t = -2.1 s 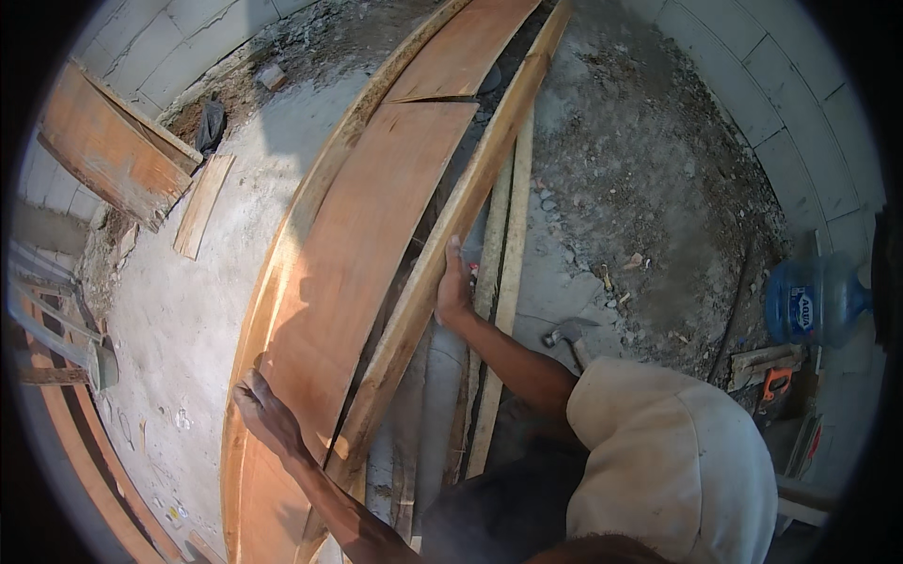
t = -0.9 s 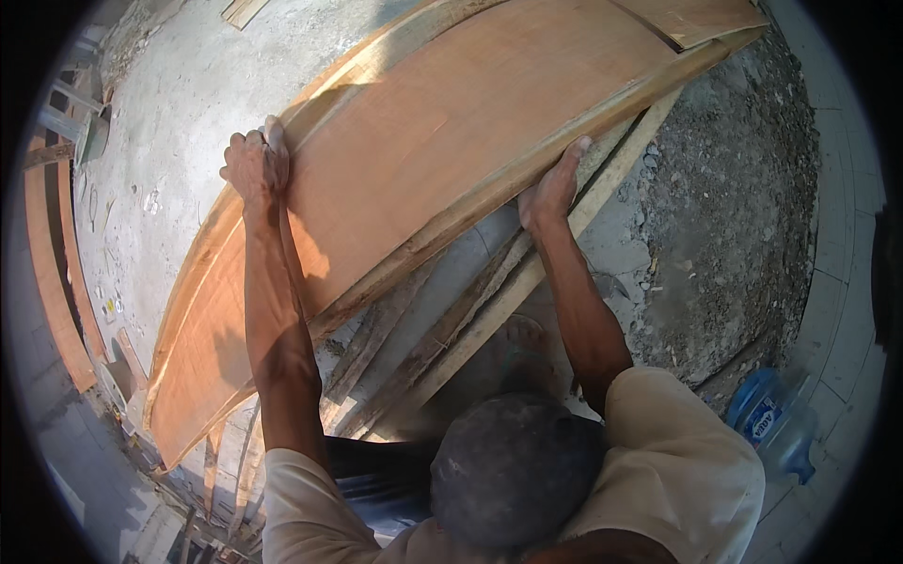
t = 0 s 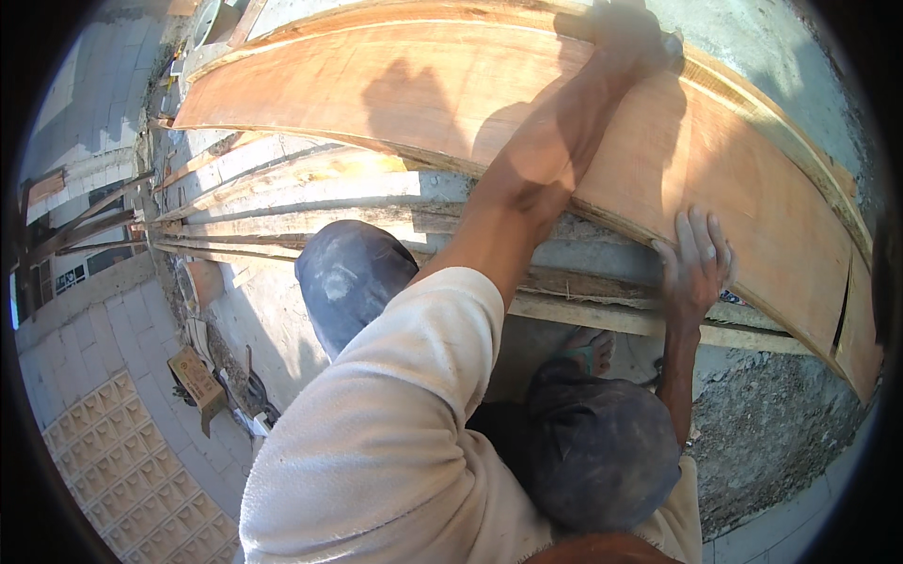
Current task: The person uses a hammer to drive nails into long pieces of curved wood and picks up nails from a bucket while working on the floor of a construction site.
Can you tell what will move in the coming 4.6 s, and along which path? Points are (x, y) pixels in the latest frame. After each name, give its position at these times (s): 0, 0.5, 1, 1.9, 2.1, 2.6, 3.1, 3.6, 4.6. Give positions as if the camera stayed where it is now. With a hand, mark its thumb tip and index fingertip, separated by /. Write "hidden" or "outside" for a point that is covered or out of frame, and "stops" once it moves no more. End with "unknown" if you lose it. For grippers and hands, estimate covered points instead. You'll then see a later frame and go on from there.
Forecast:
long plywood panel with timber edge: (515, 99) (514, 96) (531, 108) (531, 98) (504, 105) (541, 88) (531, 94) (532, 97) (548, 102)
claw hammer with wooden handle: (652, 378) (652, 378) (652, 378) (623, 200) (612, 178) (548, 176) (586, 164) (691, 235) (649, 129)
left hand: (672, 43)/(638, 39) (657, 39)/(633, 25) (660, 45)/(647, 35) (647, 71)/(647, 63) (650, 69)/(649, 61) (661, 57)/(659, 51) (658, 48)/(654, 43) (654, 53)/(649, 49) (593, 23)/(587, 24)
right hand: (660, 241)/(679, 215) (664, 247)/(682, 224) (664, 380)/(689, 378) (647, 288)/(680, 235) (621, 276)/(645, 214) (616, 250)/(628, 183) (638, 264)/(630, 195) (671, 297)/(723, 258) (609, 196)/(664, 105)

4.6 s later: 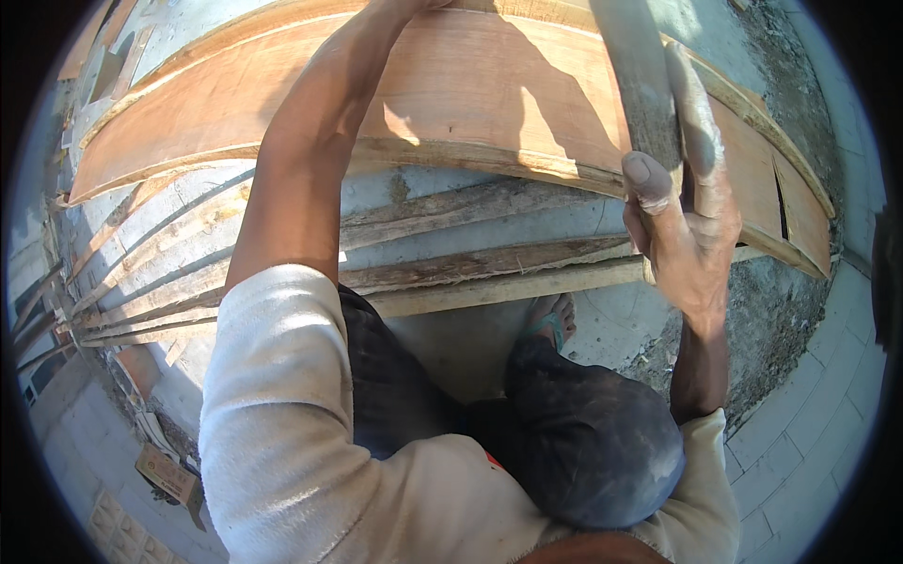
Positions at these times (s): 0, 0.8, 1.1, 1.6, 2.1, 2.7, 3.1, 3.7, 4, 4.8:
long plywood panel with timber edge: (459, 85) (471, 80) (338, 88) stops
claw hammer with wooden handle: (642, 85) (574, 128) (617, 142) (594, 146) (596, 163) (596, 163) (596, 134) (455, 159) (347, 136) (291, 111)
handful of small nails: hidden hidden hidden (431, 212) (412, 251) (432, 230) (284, 142) hidden hidden hidden
left hand: outside/(489, 3) (473, 4)/(463, 7) (530, 6)/(516, 26) (427, 131)/(491, 192) (426, 225)/(440, 254) (434, 248)/(431, 241) (310, 132)/(308, 133) (285, 110)/(282, 116) stops
right hand: (592, 155)/(629, 63) (586, 193)/(595, 139) (619, 196)/(636, 140) (565, 173)/(574, 125) (440, 245)/(439, 235) (451, 238)/(450, 204) (607, 169)/(634, 135) (485, 221)/(508, 139) (408, 165)/(414, 76) (362, 136)/(355, 57)

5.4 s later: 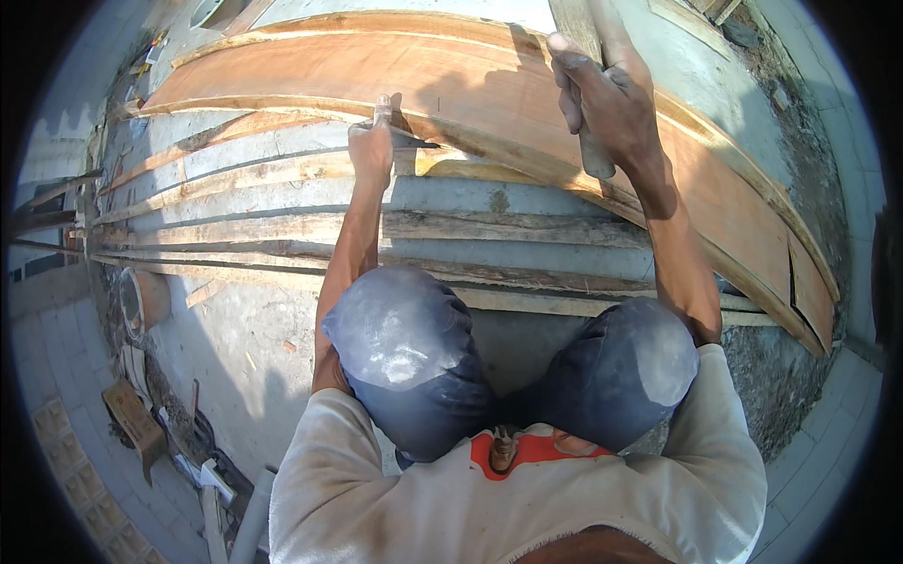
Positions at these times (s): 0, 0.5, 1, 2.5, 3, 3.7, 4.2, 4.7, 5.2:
long timber beam: (487, 148) (510, 149) (519, 149) (520, 154) (520, 154) (520, 154) (520, 154) (469, 133) (470, 132)
claw hammer with wooden handle: (576, 28) (613, 38) (564, 56) (557, 167) (562, 141) (408, 60) (368, 20) outside outside
handful of small nails: hidden hidden hidden (514, 235) (427, 150) hidden hidden hidden hidden
left hand: (408, 101)/(398, 118) (433, 97)/(435, 119) (438, 91)/(442, 113) (517, 234)/(524, 244) (442, 149)/(442, 147) (357, 79)/(360, 84) (346, 82)/(349, 85) (341, 79)/(348, 102) (343, 78)/(355, 102)
right hand: (561, 57)/(587, 11) (572, 68)/(594, 24) (541, 120)/(557, 67) (532, 233)/(546, 208) (552, 202)/(567, 187) (441, 91)/(438, 46) (385, 54)/(393, 22) (391, 18)/outside (392, 4)/outside

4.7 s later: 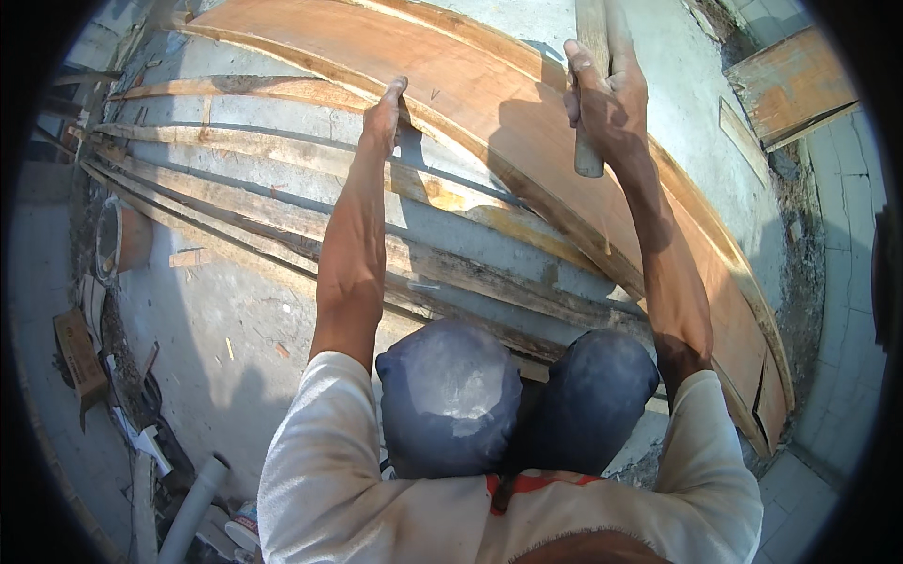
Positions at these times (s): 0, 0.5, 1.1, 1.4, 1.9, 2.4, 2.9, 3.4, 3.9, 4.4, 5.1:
long timber beam: (529, 195) (531, 195) (510, 175) (513, 178) (490, 168) (443, 108) stops
claw hammer with wooden handle: (593, 35) (608, 29) (473, 107) (535, 128) (679, 190) (484, 110) (451, 121) (456, 113) (493, 110) (483, 101) (447, 68)
handful of small nails: hidden hidden hidden hidden hidden hidden (431, 165) (437, 159) (457, 167) (438, 148) hidden
left hand: (404, 80)/(401, 109) (409, 81)/(409, 111) (411, 90)/(412, 127) (409, 88)/(413, 120) (402, 88)/(409, 123) (410, 94)/(473, 127) (409, 115)/(465, 156) (419, 110)/(470, 149) (452, 149)/(465, 164) (449, 147)/(450, 142) (354, 65)/(354, 68)
right hand: (547, 63)/(564, 27) (562, 51)/(561, 30) (495, 141)/(504, 101) (553, 165)/(564, 126) (645, 253)/(656, 234) (454, 151)/(460, 138) (437, 151)/(439, 147) (438, 142)/(449, 147) (470, 139)/(484, 151) (469, 127)/(478, 129) (459, 100)/(455, 111)

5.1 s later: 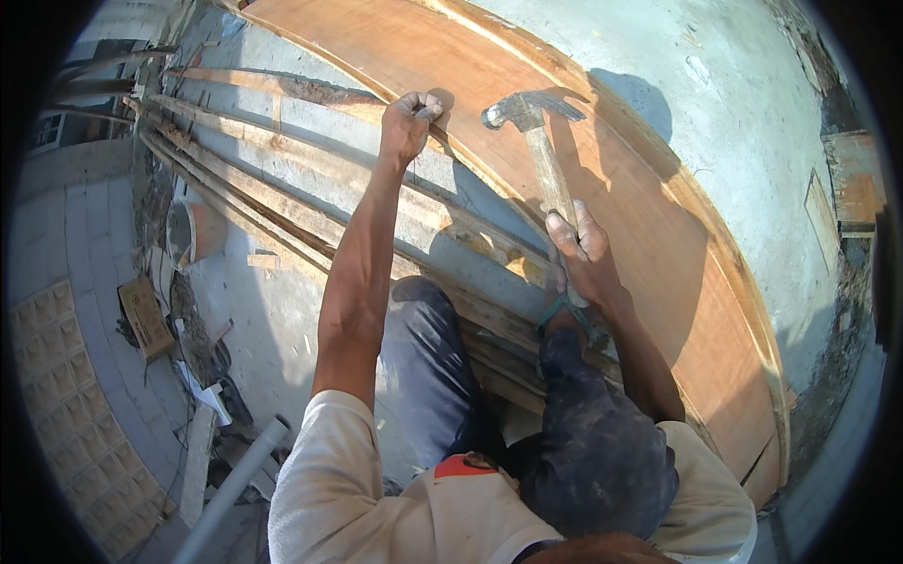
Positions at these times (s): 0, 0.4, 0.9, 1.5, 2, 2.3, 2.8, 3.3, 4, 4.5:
long timber beam: (536, 223) (536, 223) (550, 232) (552, 229) (549, 232) (512, 197) stops
claw hammer with wooden handle: (545, 162) (530, 82) (612, 44) (546, 77) (486, 125) (519, 118) (527, 171) (540, 147) (563, 121) (533, 130)
handful of small nails: hidden hidden hidden hidden hidden hidden hidden (505, 235) (472, 175) hidden
left hand: (440, 105)/(440, 108) (442, 106)/(443, 106) (482, 146)/(454, 166) (525, 164)/(511, 179) (519, 170)/(506, 183) (479, 164)/(481, 192) (530, 218)/(552, 246) (522, 232)/(532, 220) (484, 160)/(487, 162) (379, 66)/(379, 69)
right hand: (552, 217)/(547, 210) (522, 136)/(525, 127) (584, 87)/(563, 70) (533, 139)/(563, 108) (512, 156)/(531, 137) (525, 200)/(545, 167) (522, 256)/(528, 227) (527, 229)/(537, 200) (536, 193)/(554, 169) (528, 191)/(543, 174)

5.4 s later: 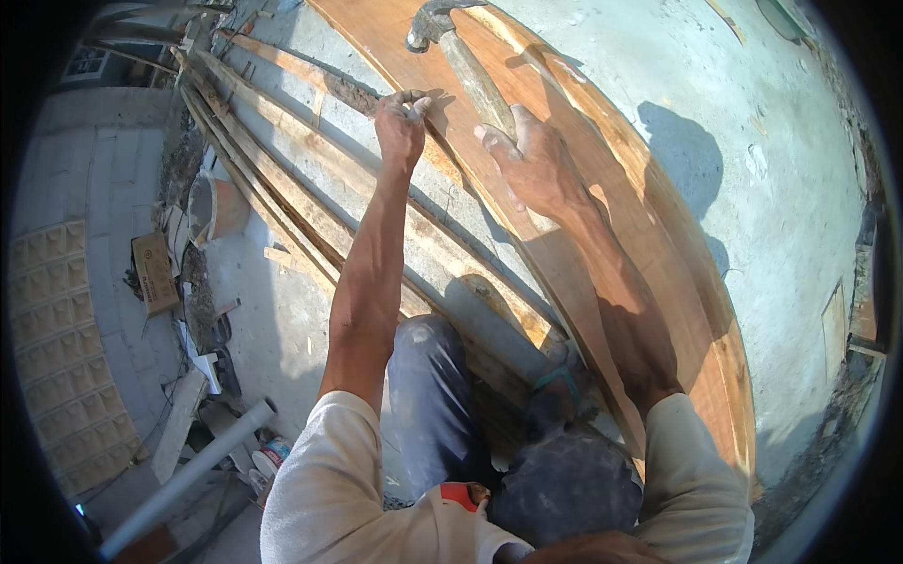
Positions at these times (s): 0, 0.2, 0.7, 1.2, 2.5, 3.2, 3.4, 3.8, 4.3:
long plywood panel with timber edge: (593, 219) (593, 219) (593, 219) (593, 219) (703, 375) (694, 362) (702, 369) (700, 491) outside
long timber beam: (525, 254) (527, 255) (535, 267) (539, 272) (651, 392) (641, 377) (654, 377) (667, 489) outside
claw hammer with wooden handle: (473, 82) (557, 42) (557, 36) (522, 46) (477, 532) outside outside outside outside
left hand: (433, 100)/(422, 100) (491, 173)/(477, 198) (507, 181)/(502, 209) (507, 182)/(510, 202) (501, 147)/(502, 148) (500, 173)/(515, 161) (501, 150)/(506, 151) (620, 409)/(617, 423) outside
right hand: (480, 144)/(498, 154) (510, 68)/(515, 72) (488, 80)/(501, 77) (489, 104)/(513, 100) (465, 521)/(455, 520) (491, 551)/(487, 545) (497, 557)/(495, 552) outside outside

